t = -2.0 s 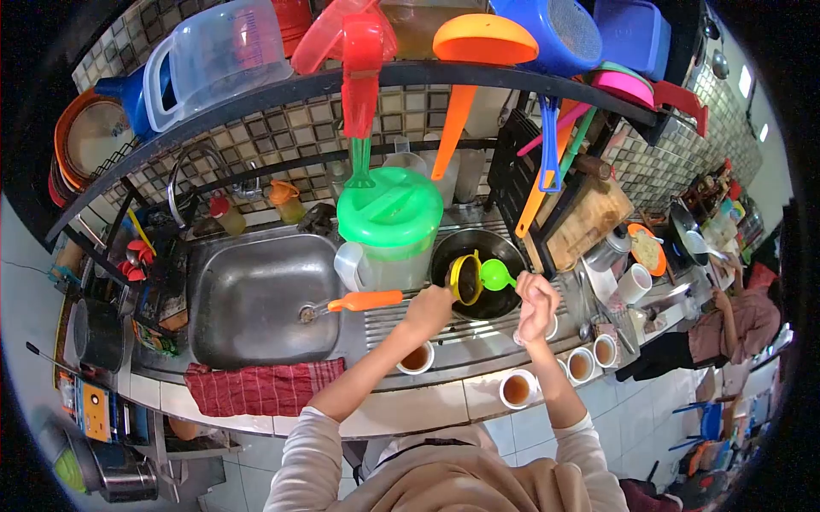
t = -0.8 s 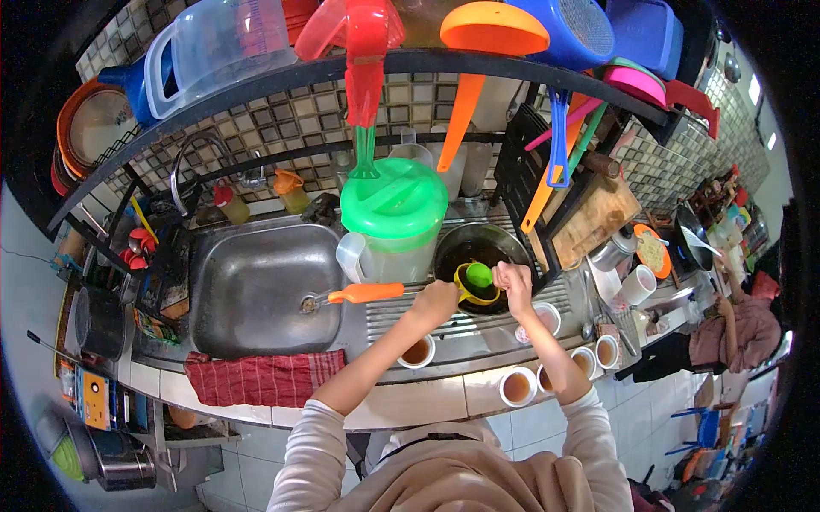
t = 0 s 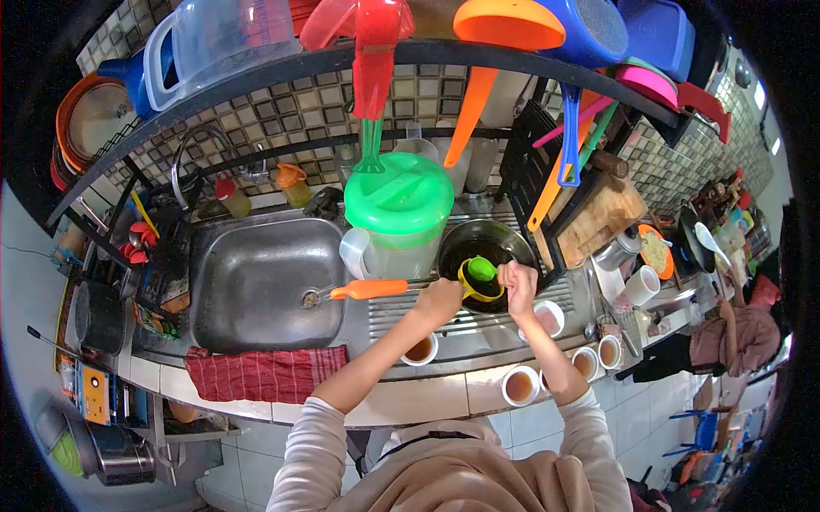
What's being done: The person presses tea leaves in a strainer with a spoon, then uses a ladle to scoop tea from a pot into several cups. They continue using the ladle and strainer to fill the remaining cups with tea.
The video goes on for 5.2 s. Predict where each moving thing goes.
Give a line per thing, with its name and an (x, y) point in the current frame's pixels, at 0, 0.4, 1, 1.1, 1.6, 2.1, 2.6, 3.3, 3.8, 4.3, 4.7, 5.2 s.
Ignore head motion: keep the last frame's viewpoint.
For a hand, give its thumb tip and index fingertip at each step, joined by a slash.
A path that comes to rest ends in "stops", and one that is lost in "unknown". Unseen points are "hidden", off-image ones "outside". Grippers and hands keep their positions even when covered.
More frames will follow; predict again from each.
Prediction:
yellow tea strainer: (478, 282) (480, 281) (480, 282) (481, 280) (481, 269) (482, 260) (468, 263) (475, 277) (475, 275) (482, 262) (478, 265) (475, 267)
small green ladle: (483, 270) (484, 273) (506, 282) (507, 284) (503, 276) (512, 283) (495, 275) (488, 269) (484, 264) (504, 264) (507, 284) (486, 263)
left hand: (464, 291)/(455, 296) (468, 292)/(454, 297) (471, 297)/(460, 297) (473, 295)/(460, 297) (458, 295)/(461, 281) (456, 289)/(454, 279) (451, 289)/(444, 281) (470, 292)/(456, 291) (469, 292)/(457, 290) (454, 296)/(460, 278) (445, 299)/(458, 276) (454, 293)/(456, 276)
right hand: (515, 261)/(520, 285) (522, 254)/(527, 279) (522, 248)/(527, 263) (527, 250)/(529, 260) (519, 283)/(521, 282) (520, 292)/(521, 289) (523, 282)/(521, 277) (508, 284)/(505, 278) (504, 287)/(500, 277) (527, 302)/(519, 289) (521, 300)/(520, 290) (515, 287)/(511, 279)

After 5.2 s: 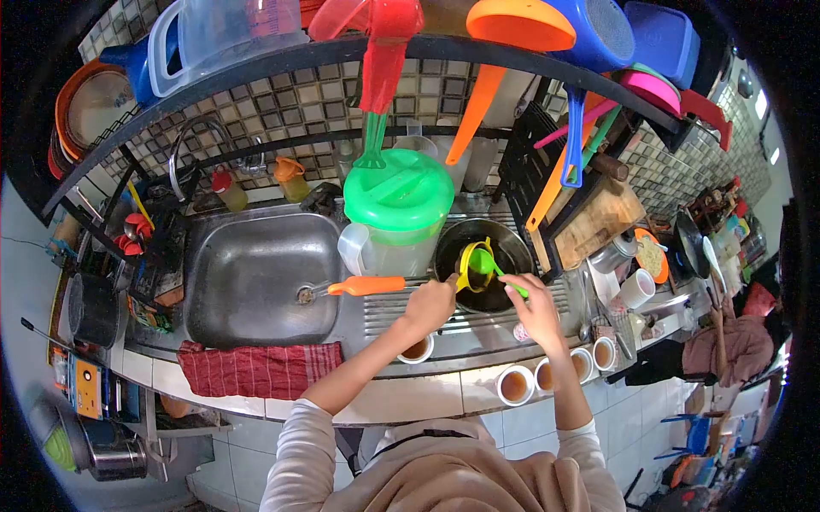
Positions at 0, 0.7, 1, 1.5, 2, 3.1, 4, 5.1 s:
small green ladle: (484, 262) (490, 262) (509, 277) (502, 285) (489, 270) (494, 283) (492, 265) (492, 287)

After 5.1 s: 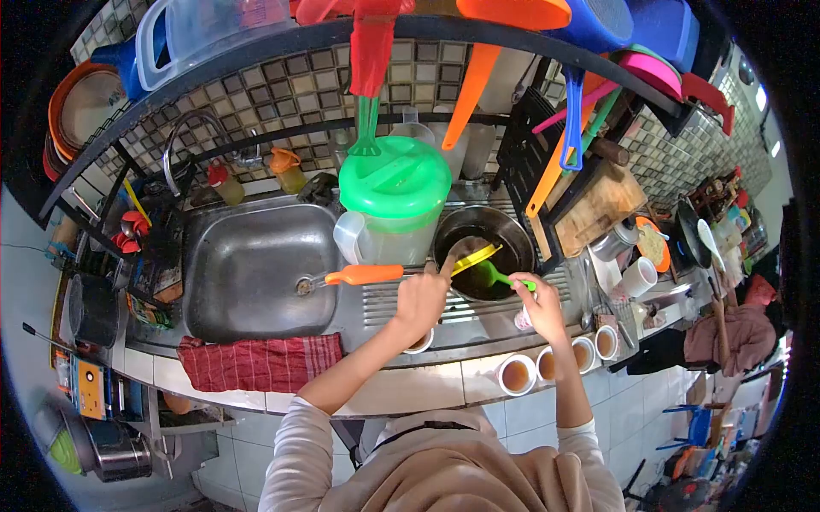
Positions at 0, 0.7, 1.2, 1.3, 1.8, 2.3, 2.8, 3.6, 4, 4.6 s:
yellow tea strainer: (471, 257) (455, 260) stops
small green ladle: (492, 275) (499, 284) (506, 298) stops
white cup of tea: (418, 339) (412, 332) (413, 332) (414, 334) (456, 366) (474, 381) (474, 381) (477, 382) (469, 382) (469, 382)
left hand: (440, 284)/(447, 259) (425, 343)/(402, 308) (424, 349)/(408, 305) (424, 349)/(408, 310) (466, 382)/(456, 347) (486, 395)/(474, 364) (488, 394)/(474, 366) (489, 396)/(476, 367) (508, 381)/(490, 351) (551, 356)/(542, 328)
right hand: (517, 284)/(514, 279) (511, 287)/(514, 279) (530, 307)/(542, 299) (539, 310)/(550, 302) (623, 339)/(630, 335) (631, 329)/(634, 325) (628, 312)/(631, 308) (607, 316)/(609, 311) (564, 333)/(562, 321) (549, 328)/(546, 323)

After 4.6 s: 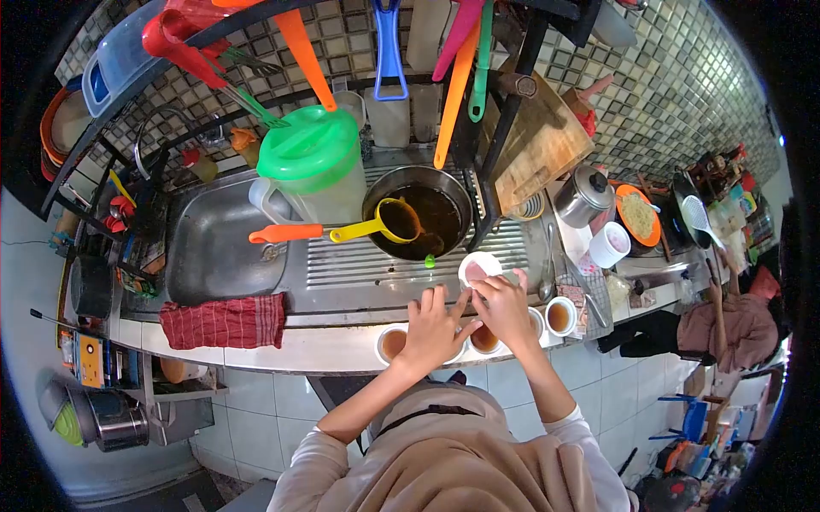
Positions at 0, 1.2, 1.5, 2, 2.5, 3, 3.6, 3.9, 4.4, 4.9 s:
empty white plastic cup: (480, 270) (472, 273) (471, 274) (468, 275) (465, 276) (460, 277) (460, 276) (460, 270) (460, 283) (405, 296)
left hand: (476, 324)/(466, 292) (466, 330)/(452, 294) (465, 331)/(451, 294) (465, 333)/(450, 297) (457, 330)/(445, 294) (453, 332)/(441, 298) (452, 333)/(440, 298) (450, 332)/(439, 296) (453, 313)/(434, 272) (410, 321)/(378, 285)
right hand: (478, 293)/(475, 287) (464, 295)/(462, 287) (462, 294)/(461, 287) (461, 294)/(459, 286) (457, 295)/(455, 285) (452, 299)/(450, 292) (454, 299)/(451, 290) (460, 294)/(455, 286) (467, 317)/(462, 308) (470, 318)/(464, 298)

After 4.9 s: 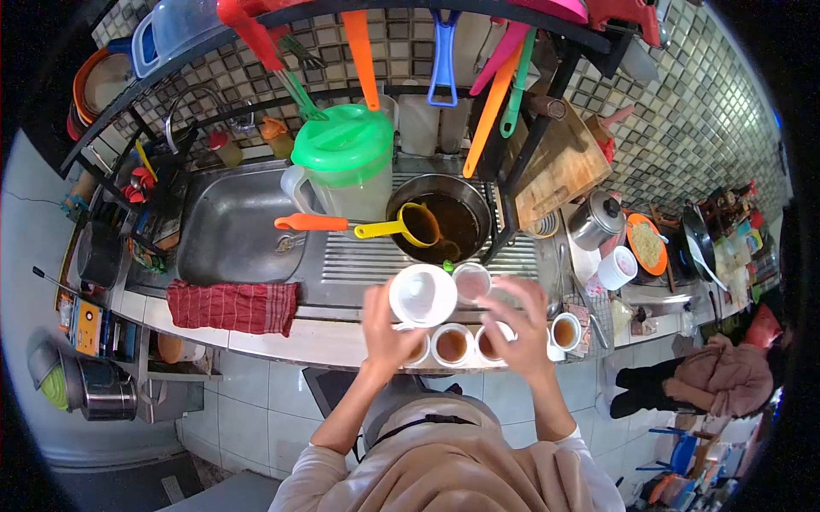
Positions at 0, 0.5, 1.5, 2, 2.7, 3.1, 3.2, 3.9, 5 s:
white cup of tea: (413, 348) (413, 348) (413, 348) (413, 348) (413, 348) (413, 348) (399, 340) (398, 342) (542, 283)
empty white plastic cup: (423, 296) (345, 328) stops
stack of empty white cups: (470, 282) (464, 283) (435, 285) (426, 284) (430, 284) stops
left hand: (426, 319)/(401, 280) (357, 346)/(332, 322) (357, 353)/(343, 317) (359, 359)/(335, 309) (352, 361)/(327, 319) (348, 357)/(323, 318) (347, 358)/(323, 318) (345, 354)/(324, 319) (318, 334)/(309, 316)
right hand: (485, 320)/(482, 299) (474, 303)/(483, 283) (438, 296)/(451, 283) (428, 301)/(441, 285) (431, 305)/(445, 285) (397, 353)/(405, 312) (396, 361)/(400, 316) (402, 364)/(394, 319) (540, 299)/(547, 261)

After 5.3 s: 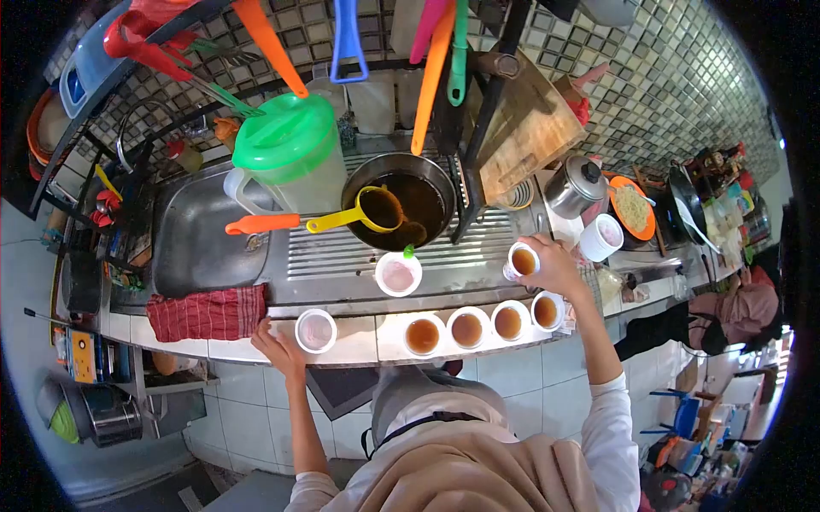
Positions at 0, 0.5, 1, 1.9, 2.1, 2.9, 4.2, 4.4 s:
white cup of tea: (547, 311) (547, 311) (548, 314) (490, 268) stops
white cup of tea: (510, 321) (510, 321) (510, 321) (510, 321) (510, 321) (508, 325) (548, 319) (548, 319)
right hand: (523, 280)/(523, 241) (545, 293)/(552, 252) (552, 336)/(552, 295) (493, 288)/(485, 250) (491, 290)/(482, 252) (511, 348)/(505, 301) (472, 358)/(466, 307) (485, 351)/(478, 305)

